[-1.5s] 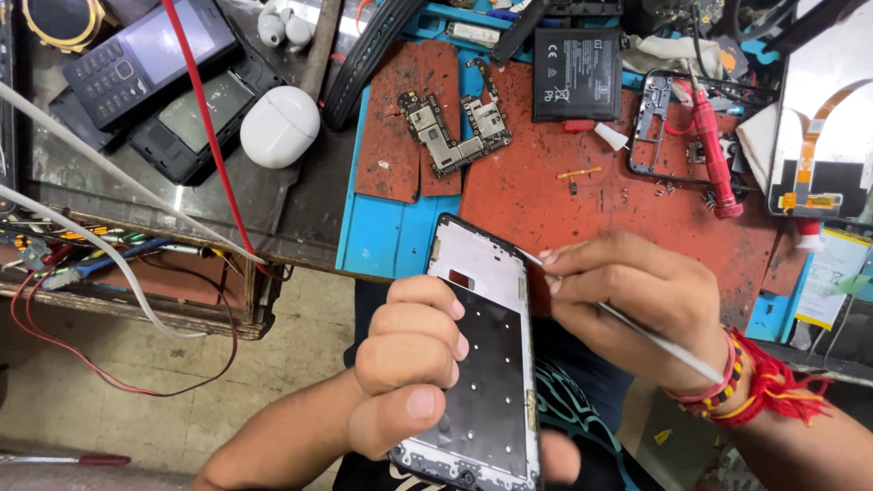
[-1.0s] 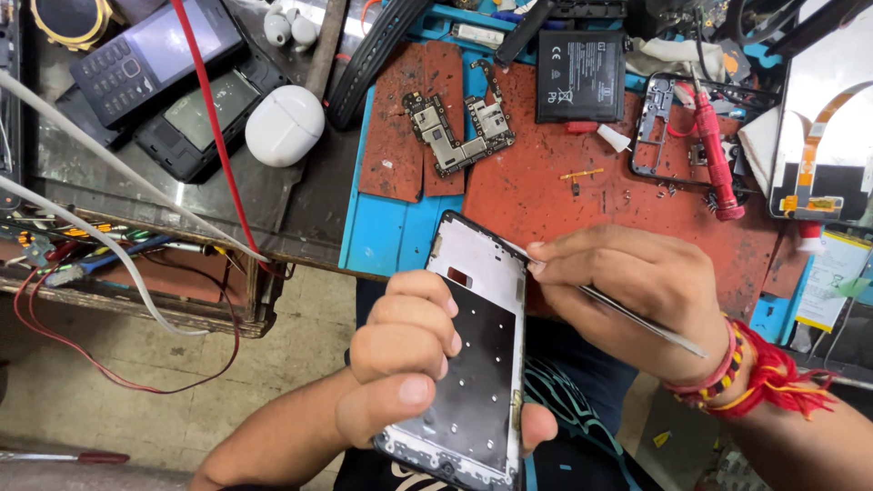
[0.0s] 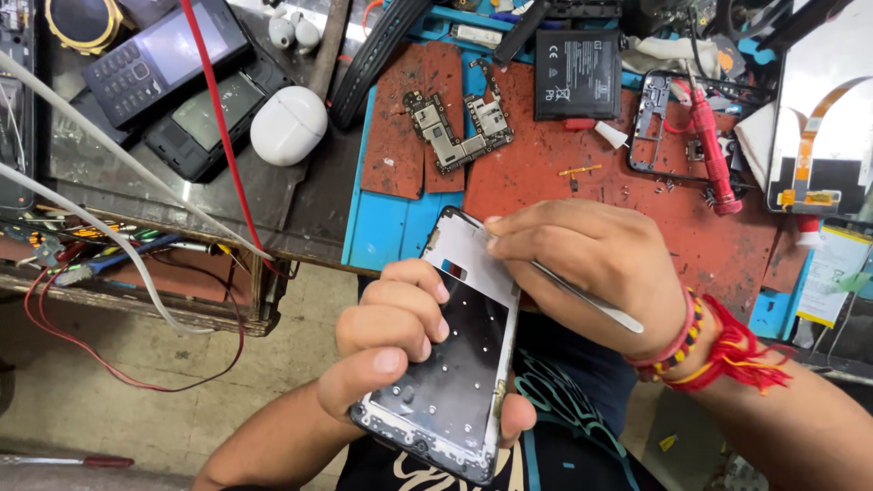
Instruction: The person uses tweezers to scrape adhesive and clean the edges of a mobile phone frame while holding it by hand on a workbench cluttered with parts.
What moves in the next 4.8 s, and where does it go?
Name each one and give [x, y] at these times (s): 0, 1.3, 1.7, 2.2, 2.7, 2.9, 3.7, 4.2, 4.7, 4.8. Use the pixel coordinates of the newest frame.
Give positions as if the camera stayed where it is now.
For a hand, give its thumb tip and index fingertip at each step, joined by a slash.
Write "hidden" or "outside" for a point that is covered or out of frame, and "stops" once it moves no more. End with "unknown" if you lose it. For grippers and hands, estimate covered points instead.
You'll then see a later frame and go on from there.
black and silver phone frame: [453, 348] [465, 356] [462, 357] [455, 364] [453, 362] [449, 361] [444, 300] stops
metal tweezers: [559, 281] [620, 286] [633, 304] [569, 304] [571, 299] [565, 291] [633, 322] [627, 324] [612, 331] [611, 333]
left hand: [540, 424]/[399, 367] [541, 436]/[418, 397] [539, 436]/[416, 391] [532, 436]/[413, 392] [524, 433]/[410, 382] [521, 431]/[402, 379] [402, 336]/[376, 197] [396, 311]/[389, 199] [402, 323]/[396, 213] [403, 326]/[397, 215]
right hand: [525, 273]/[513, 253] [534, 269]/[545, 261] [553, 255]/[571, 247] [541, 288]/[491, 242] [559, 287]/[504, 249] [548, 269]/[491, 223] [574, 307]/[594, 302] [565, 311]/[586, 310] [569, 323]/[577, 312] [568, 323]/[575, 312]

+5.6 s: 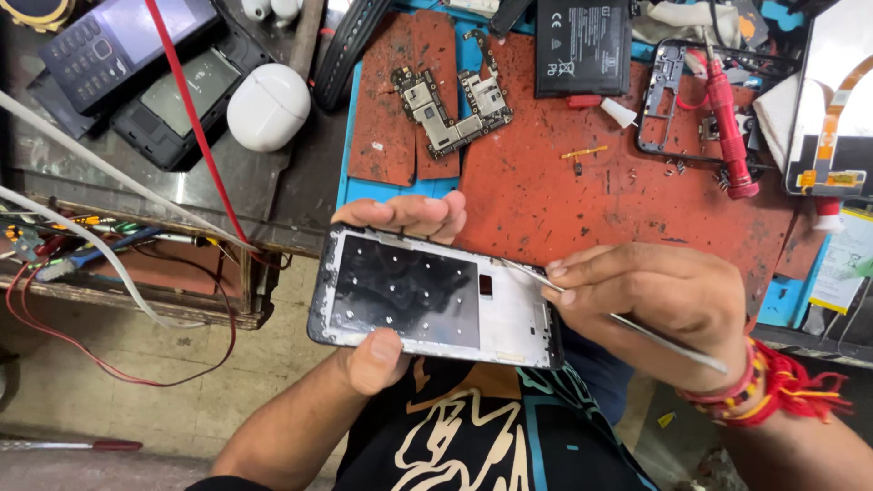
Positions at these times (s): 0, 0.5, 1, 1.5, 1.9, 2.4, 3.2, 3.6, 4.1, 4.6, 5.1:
metal tweezers: [614, 316] [639, 313] [659, 293] [648, 273] [679, 284] [656, 289] [651, 278] [645, 274] [646, 316] [631, 323] [628, 322]
left hand: [395, 337]/[388, 222] [397, 341]/[387, 219] [398, 342]/[387, 227] [402, 345]/[390, 225] [411, 353]/[398, 234] [413, 350]/[404, 231] [412, 346]/[403, 231] [409, 343]/[400, 227] [411, 336]/[401, 226] stops
right hand: [575, 315]/[579, 302] [582, 305]/[595, 297] [589, 292]/[609, 290] [584, 280]/[603, 275] [594, 279]/[622, 281] [579, 291]/[613, 295] [573, 283]/[605, 288] [562, 277]/[599, 282] [570, 299]/[604, 303] [555, 305]/[584, 312] [557, 305]/[577, 303]

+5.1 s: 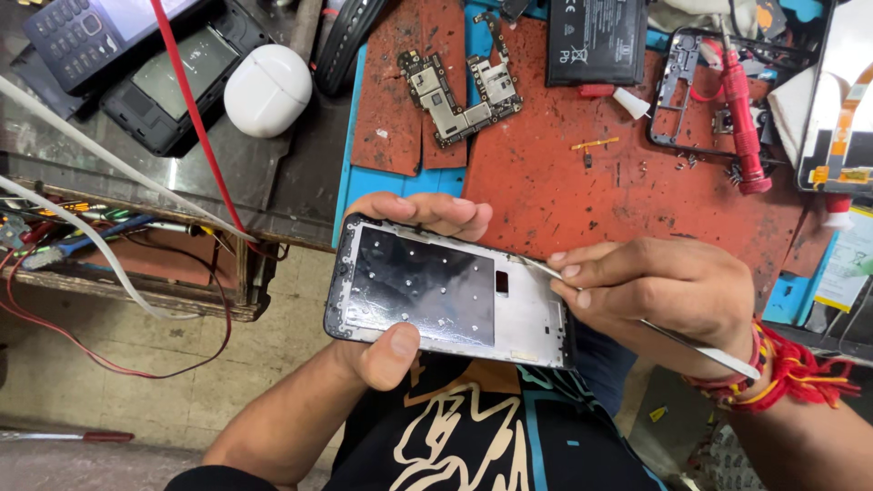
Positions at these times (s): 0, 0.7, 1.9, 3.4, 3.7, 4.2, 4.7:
black and silver phone frame: [449, 292] [453, 292] [452, 295] [460, 310] [456, 314] [463, 303] [464, 300]
metal tweezers: [640, 319] [641, 330] [613, 309] [582, 378] [636, 338] [606, 334] [719, 321]
left hand: [416, 328]/[407, 219] [420, 326]/[410, 220] [416, 333]/[417, 202] [429, 363]/[419, 210] [433, 372]/[417, 205] [434, 361]/[409, 201] [437, 359]/[411, 205]
right hand: [565, 300]/[587, 299] [574, 312]/[592, 307] [529, 295]/[543, 284] [556, 301]/[490, 263] [604, 284]/[569, 254] [635, 295]/[563, 250] [645, 300]/[659, 300]

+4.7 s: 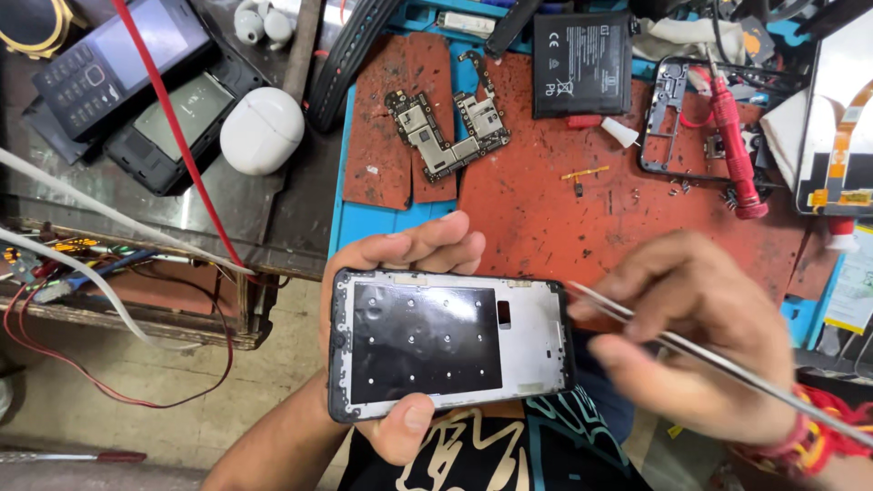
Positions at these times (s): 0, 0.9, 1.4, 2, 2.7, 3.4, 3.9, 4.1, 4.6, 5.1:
black and silver phone frame: [452, 341] [439, 324] [436, 325] [441, 328] [440, 327] [439, 329] [442, 332] [443, 336] [442, 338] [436, 343]
metal tweezers: [709, 357] [642, 342] [613, 351] [625, 360] [649, 356] [649, 359] [677, 394] [595, 413] [627, 373] [646, 398]
left hand: [424, 403]/[399, 245] [414, 371]/[394, 240] [413, 373]/[394, 246] [416, 372]/[397, 247] [412, 375]/[392, 252] [408, 377]/[392, 254] [415, 383]/[391, 260] [417, 387]/[390, 262] [411, 391]/[384, 262] [413, 397]/[373, 265]
right hand: [635, 334]/[649, 334] [551, 317]/[583, 322] [539, 321]/[567, 324] [541, 315]/[578, 327] [555, 310]/[597, 324] [546, 321]/[585, 325] [566, 328]/[595, 336] [579, 340]/[540, 300] [615, 317]/[564, 280] [638, 292]/[575, 284]

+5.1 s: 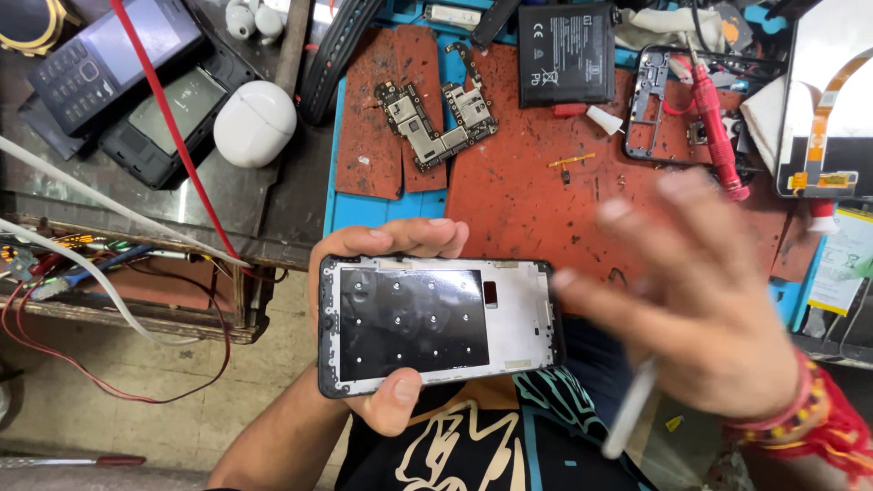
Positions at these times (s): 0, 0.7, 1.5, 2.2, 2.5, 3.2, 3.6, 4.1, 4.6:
black and silver phone frame: [439, 322] [447, 338] [455, 355] [472, 371] [526, 442] [540, 438] [534, 437] stops
metal tweezers: [642, 376] [620, 333] [712, 483] [681, 423] [693, 429] [622, 448] [599, 436] [608, 440] [613, 436]
left hand: [418, 373]/[379, 249] [446, 399]/[386, 278] [476, 426]/[389, 341] [431, 421]/[424, 254] [472, 466]/[520, 285] [514, 482]/[546, 313] [518, 474]/[549, 330] [518, 477]/[552, 337] [517, 476]/[548, 347]
right hand: [633, 277]/[572, 268] [629, 284]/[575, 242] [637, 424]/[643, 387] [666, 367]/[658, 348] [625, 409]/[666, 422] [553, 410]/[594, 421] [542, 395]/[576, 408] [553, 403]/[592, 426] [549, 390]/[583, 407]

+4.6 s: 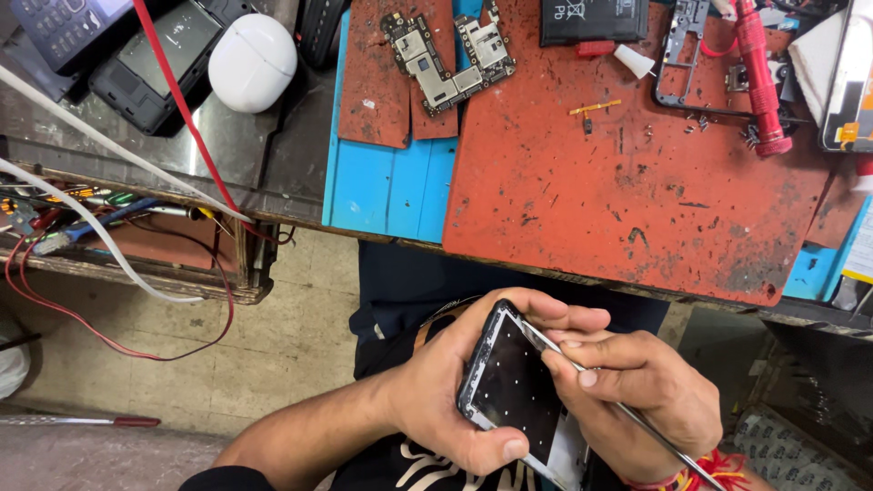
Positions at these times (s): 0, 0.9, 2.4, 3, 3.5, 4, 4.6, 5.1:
black and silver phone frame: [532, 406] [532, 402] [538, 409] [536, 410] [541, 411] [545, 412] [565, 432] [571, 439]
metal tweezers: [619, 405] [611, 414] [609, 413] [611, 412] [621, 408] [671, 401] [657, 430] [655, 444]
left hand: [515, 443]/[552, 310] [509, 435]/[546, 305] [527, 458]/[566, 309] [524, 457]/[568, 294] [531, 462]/[574, 308] [529, 471]/[574, 302] outside/[588, 299] outside/[596, 310]
right hand: [552, 357]/[588, 375] [550, 369]/[594, 390] [546, 358]/[576, 372] [548, 365]/[581, 381] [547, 355]/[578, 363] [605, 343]/[623, 313] [578, 366]/[587, 342] [593, 372]/[601, 345]

